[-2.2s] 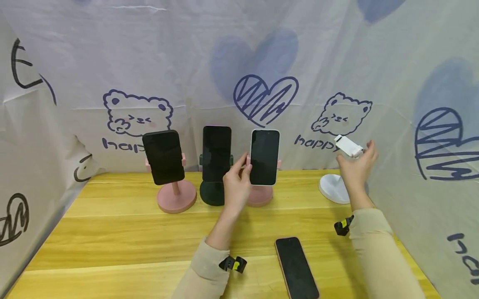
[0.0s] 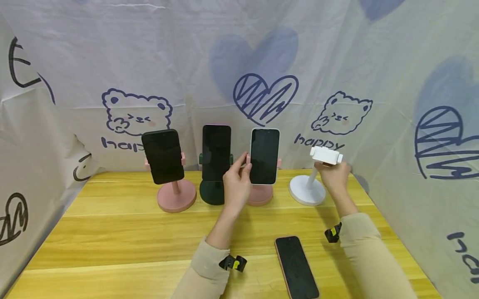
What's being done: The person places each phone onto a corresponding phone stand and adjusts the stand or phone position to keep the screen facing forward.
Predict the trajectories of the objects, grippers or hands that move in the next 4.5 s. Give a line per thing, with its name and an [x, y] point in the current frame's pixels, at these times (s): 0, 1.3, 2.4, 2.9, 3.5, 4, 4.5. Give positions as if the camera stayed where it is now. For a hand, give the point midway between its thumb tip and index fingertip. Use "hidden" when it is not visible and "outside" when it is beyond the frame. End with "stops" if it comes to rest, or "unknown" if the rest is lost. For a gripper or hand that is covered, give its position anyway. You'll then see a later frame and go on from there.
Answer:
white phone stand: [313, 176] [296, 179] [308, 168] [307, 167] [305, 171] stops
left hand: [247, 158] [250, 155] [293, 154] stops
right hand: [315, 161] [298, 162] [300, 163] [297, 161] [319, 155] [318, 156] [318, 168]

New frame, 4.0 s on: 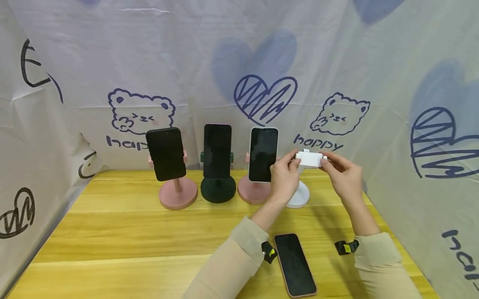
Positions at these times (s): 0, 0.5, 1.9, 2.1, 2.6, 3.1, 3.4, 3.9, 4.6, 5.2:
phone in salmon-pink case: [295, 265] [295, 265] [295, 266] [294, 265] [296, 262] [289, 245] [286, 232] [282, 229] [278, 207] [270, 193]
left hand: [293, 153] [293, 153] [292, 153] [292, 154] [289, 169] [280, 185] [274, 193] [271, 203] [259, 186] [245, 175]
right hand: [316, 156] [316, 167] [281, 244] [281, 245] [282, 238] [279, 222] [279, 214] [276, 212] [280, 195] [280, 196]

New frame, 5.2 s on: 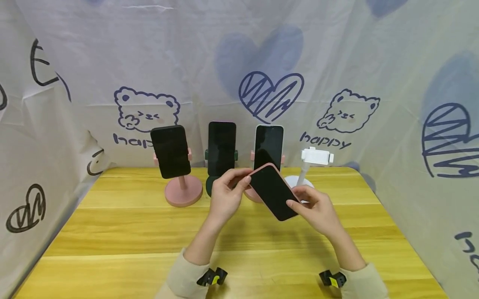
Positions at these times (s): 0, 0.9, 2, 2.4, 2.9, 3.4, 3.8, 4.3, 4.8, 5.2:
white phone stand: [303, 174] [303, 174] [303, 174] [303, 174] [303, 174] [308, 188] stops
phone in salmon-pink case: [275, 192] [278, 197] [301, 175] [325, 143] [330, 122] [330, 121] [327, 125] [326, 127] stops
left hand: [249, 173] [256, 183] [273, 164] [287, 151] [299, 148] [299, 151] stops
right hand: [285, 195] [288, 196] [302, 176] [321, 147] [323, 124] [322, 123] [322, 128] [321, 130] stops

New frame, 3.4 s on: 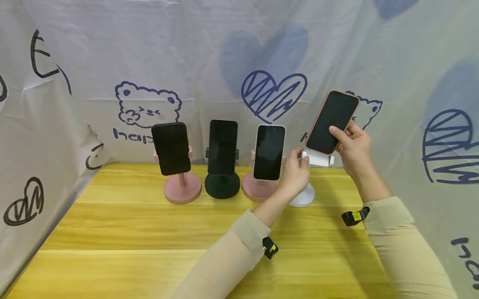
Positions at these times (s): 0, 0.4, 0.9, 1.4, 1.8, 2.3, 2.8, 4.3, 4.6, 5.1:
phone in salmon-pink case: [332, 123] [329, 126] [328, 129] [327, 130] [327, 130] [327, 130] [326, 130] [324, 131] [321, 132] [320, 132]
left hand: [299, 151] [301, 152] [300, 153] [300, 155] [299, 155] [299, 155] [298, 158] stops
right hand: [324, 124] [324, 129] [322, 131] [323, 134] [322, 135] [322, 135] [322, 135] [320, 138] [319, 139] [317, 134]

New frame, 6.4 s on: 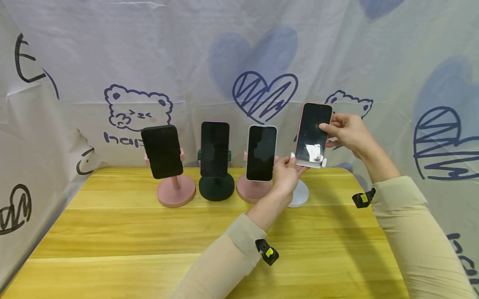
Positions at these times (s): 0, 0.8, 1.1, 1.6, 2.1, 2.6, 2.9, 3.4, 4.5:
right hand: [314, 126] [315, 129] [315, 130] [315, 131] [315, 131] [316, 133] [316, 133] [316, 133] [317, 138]

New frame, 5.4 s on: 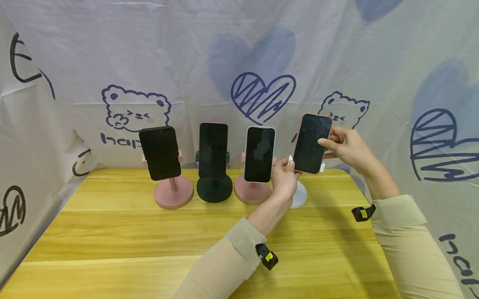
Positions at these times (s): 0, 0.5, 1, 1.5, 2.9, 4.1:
phone in salmon-pink case: [312, 144] [310, 149] [309, 155] [309, 154] [308, 157] [307, 158]

